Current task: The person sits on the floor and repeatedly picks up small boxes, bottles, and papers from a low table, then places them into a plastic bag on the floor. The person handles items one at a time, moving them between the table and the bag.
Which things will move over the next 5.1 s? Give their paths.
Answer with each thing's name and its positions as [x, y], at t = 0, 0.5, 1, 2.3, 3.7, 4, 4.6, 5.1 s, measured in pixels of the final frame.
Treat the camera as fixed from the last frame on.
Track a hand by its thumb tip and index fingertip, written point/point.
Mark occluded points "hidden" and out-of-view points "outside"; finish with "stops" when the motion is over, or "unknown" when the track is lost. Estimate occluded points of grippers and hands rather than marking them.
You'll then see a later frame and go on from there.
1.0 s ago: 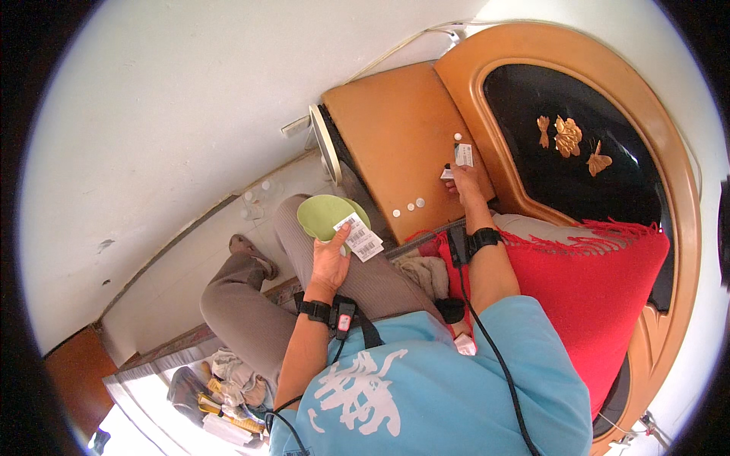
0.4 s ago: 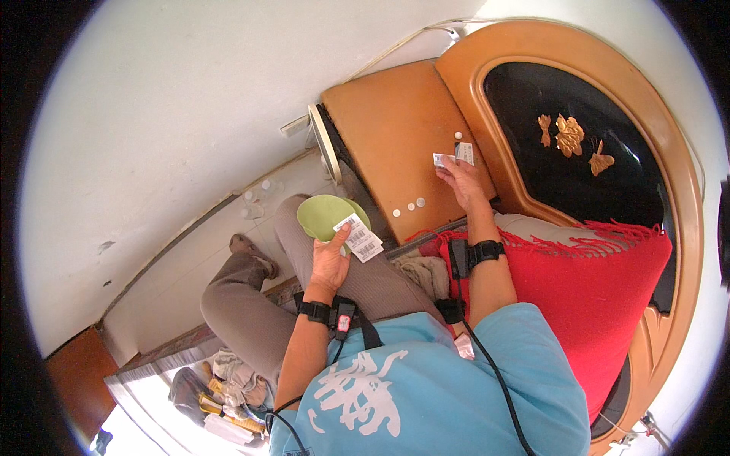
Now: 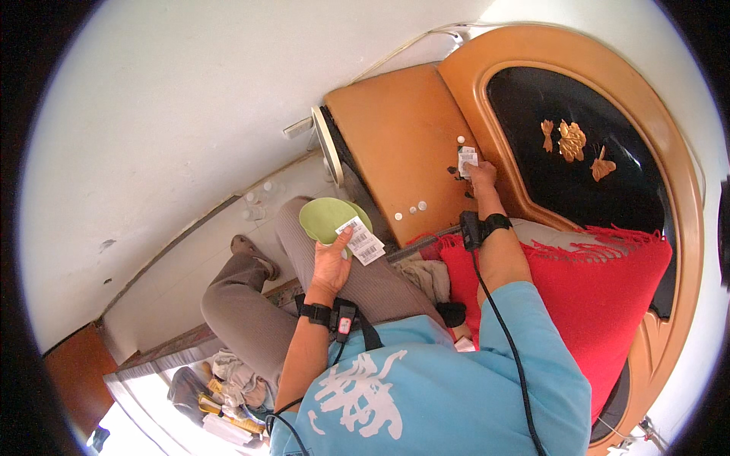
green oval cards with barcode tags: [340, 225] [340, 226] [341, 226] [341, 225] [343, 223] [349, 219] [263, 254] [203, 417]
white barcode tag: [467, 162] [465, 161] [464, 162] [448, 166] hidden hidden hidden hidden
white and blue tag: [469, 149] hidden hidden [463, 155] [382, 227] [381, 225] [288, 258] [203, 388]
small white ball: [461, 139] [461, 139] [461, 139] [461, 139] [455, 139] [458, 135] [364, 174] [231, 244]
right hand: [464, 162]/[467, 164] [457, 168]/[468, 171] [460, 169]/[476, 157] [454, 158]/[458, 153] [454, 145]/[458, 135] [461, 135]/[457, 131] [342, 180]/[337, 174] [228, 237]/[225, 235]

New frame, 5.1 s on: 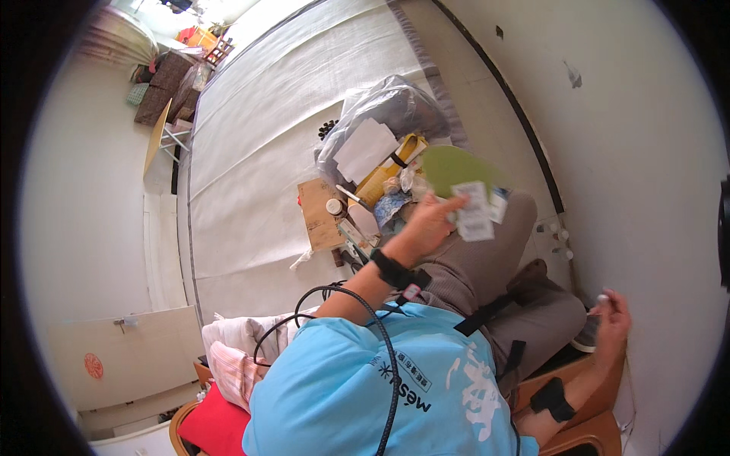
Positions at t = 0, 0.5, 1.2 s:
green oval cards with barcode tags: [462, 185] [324, 226] [353, 223]
white and blue tag: [498, 205] [351, 223] hidden
small white ball: [602, 299] [605, 290] [584, 262]
left hand: [464, 197]/[468, 186] [329, 230]/[327, 220] [425, 164]/[431, 149]
right hand: [610, 304]/[610, 296] [608, 291]/[608, 283] [574, 272]/[587, 257]

